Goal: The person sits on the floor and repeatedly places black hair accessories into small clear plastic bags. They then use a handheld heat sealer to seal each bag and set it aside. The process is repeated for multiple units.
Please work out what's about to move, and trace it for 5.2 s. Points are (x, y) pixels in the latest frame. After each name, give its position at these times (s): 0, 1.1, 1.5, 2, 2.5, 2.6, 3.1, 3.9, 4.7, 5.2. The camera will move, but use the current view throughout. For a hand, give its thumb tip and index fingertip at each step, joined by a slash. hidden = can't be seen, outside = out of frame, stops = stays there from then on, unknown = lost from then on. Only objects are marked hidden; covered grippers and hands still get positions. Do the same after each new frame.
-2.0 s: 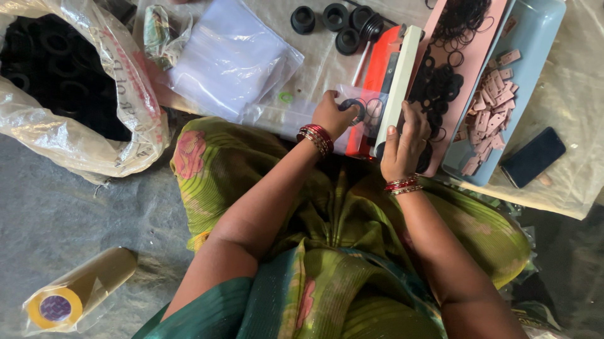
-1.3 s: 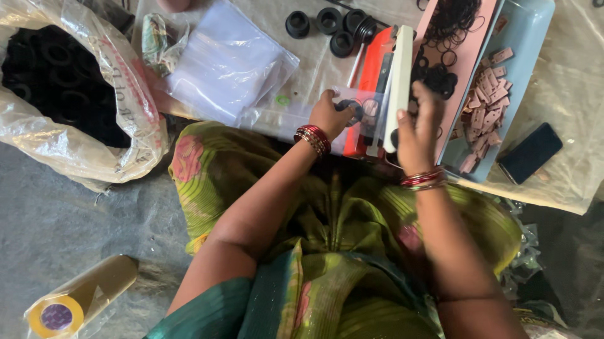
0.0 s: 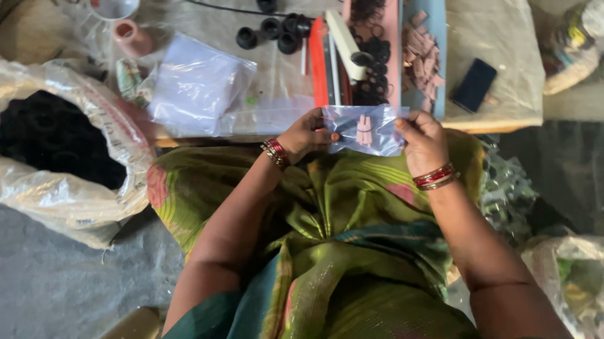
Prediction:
clear plastic bag filled with black and pink parts: (364, 130) (444, 232) (444, 232) (444, 232) (444, 232) (444, 232) hidden hidden hidden hidden
small clear plastic bag: hidden hidden hidden hidden hidden hidden hidden (274, 104) (277, 94) (290, 92)
left hand: (335, 137)/(338, 117) (285, 153)/(285, 152) (297, 180)/(296, 183) (325, 188)/(318, 195) (320, 180)/(311, 180) (318, 170)/(308, 169) (237, 29)/(238, 29) (236, 50)/(231, 44) (272, 89)/(264, 90) (286, 95)/(275, 94)
right hand: (402, 122)/(405, 118) (401, 208)/(403, 209) (395, 191)/(393, 189) (424, 204)/(420, 203) (411, 212)/(414, 201) (418, 210)/(421, 200) (405, 133)/(402, 130) (288, 109)/(290, 108) (295, 89)/(298, 79) (297, 96)/(304, 90)

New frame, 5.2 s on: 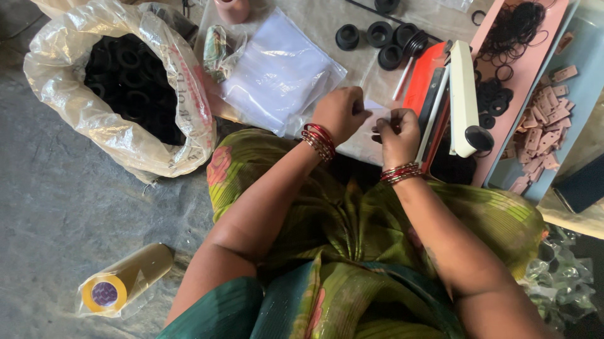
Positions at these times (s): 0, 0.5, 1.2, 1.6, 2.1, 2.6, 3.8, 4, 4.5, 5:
small clear plastic bag: (374, 113) (368, 99) (362, 88) (362, 90) (373, 106) (363, 86) (374, 97) (366, 95) (369, 86) (375, 104)
black round rubber cap: (390, 57) (390, 57) (390, 57) (391, 59) (365, 127) (383, 109) hidden hidden hidden (373, 112)
left hand: (369, 117)/(357, 111) (370, 117)/(369, 114) (342, 85)/(348, 84) (341, 84)/(347, 83) (363, 105)/(364, 104) (370, 109)/(376, 104) (356, 99)/(363, 94) (350, 94)/(358, 88) (348, 88)/(360, 75) (362, 102)/(374, 90)
right hand: (379, 119)/(389, 115) (374, 117)/(385, 100) (386, 84)/(386, 76) (394, 65)/(400, 59) (384, 129)/(382, 118) (400, 110)/(408, 107) (412, 87)/(410, 88) (393, 63)/(393, 64) (367, 100)/(374, 93) (468, 169)/(470, 169)

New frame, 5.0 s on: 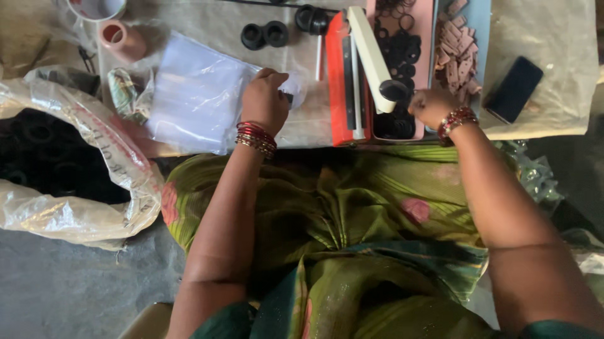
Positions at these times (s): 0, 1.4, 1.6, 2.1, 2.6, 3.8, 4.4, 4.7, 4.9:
small clear plastic bag: (293, 89) (310, 81) stops
black round rubber cap: (286, 98) (298, 84) (300, 83) (302, 83) hidden hidden hidden hidden hidden
bunch of small black rings: hidden hidden hidden (429, 15) hidden hidden hidden outside (465, 20)
left hand: (280, 92)/(286, 77) (294, 83)/(302, 67) (297, 82)/(305, 67) (299, 81)/(307, 68) (299, 82)/(308, 67) (298, 82)/(308, 67) stops
right hand: (407, 115)/(409, 114) (398, 53)/(405, 44) (399, 49)/(401, 41) outside/(435, 4) (384, 25)/(384, 23) (396, 21)/(394, 19) outside/(410, 7) outside (472, 1)/(473, 5)

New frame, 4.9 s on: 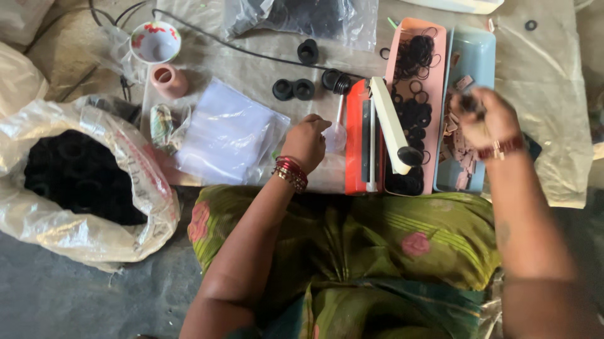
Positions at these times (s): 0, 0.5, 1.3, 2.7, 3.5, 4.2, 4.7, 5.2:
small clear plastic bag: (334, 138) (329, 166) (339, 173) (329, 141) (333, 143) (331, 144) (330, 165) (331, 149)
bunch of small black rings: (469, 105) (376, 220) hidden (326, 144) (328, 146) (322, 146) hidden hidden
small pink clips: hidden hidden hidden hidden hidden (468, 110) (339, 170) (335, 157)
left hand: (320, 136)/(329, 125) (319, 161)/(334, 153) (328, 168)/(340, 157) (316, 142)/(323, 127) (319, 144)/(326, 129) (318, 144)/(325, 130) (320, 160)/(331, 147) (325, 166)/(336, 156)
right hand: (475, 90)/(476, 93) (383, 197)/(369, 200) (386, 186)/(380, 177) (438, 159)/(450, 157) (437, 144)/(450, 146) (462, 120)/(468, 119) (341, 179)/(348, 174) (333, 169)/(335, 167)

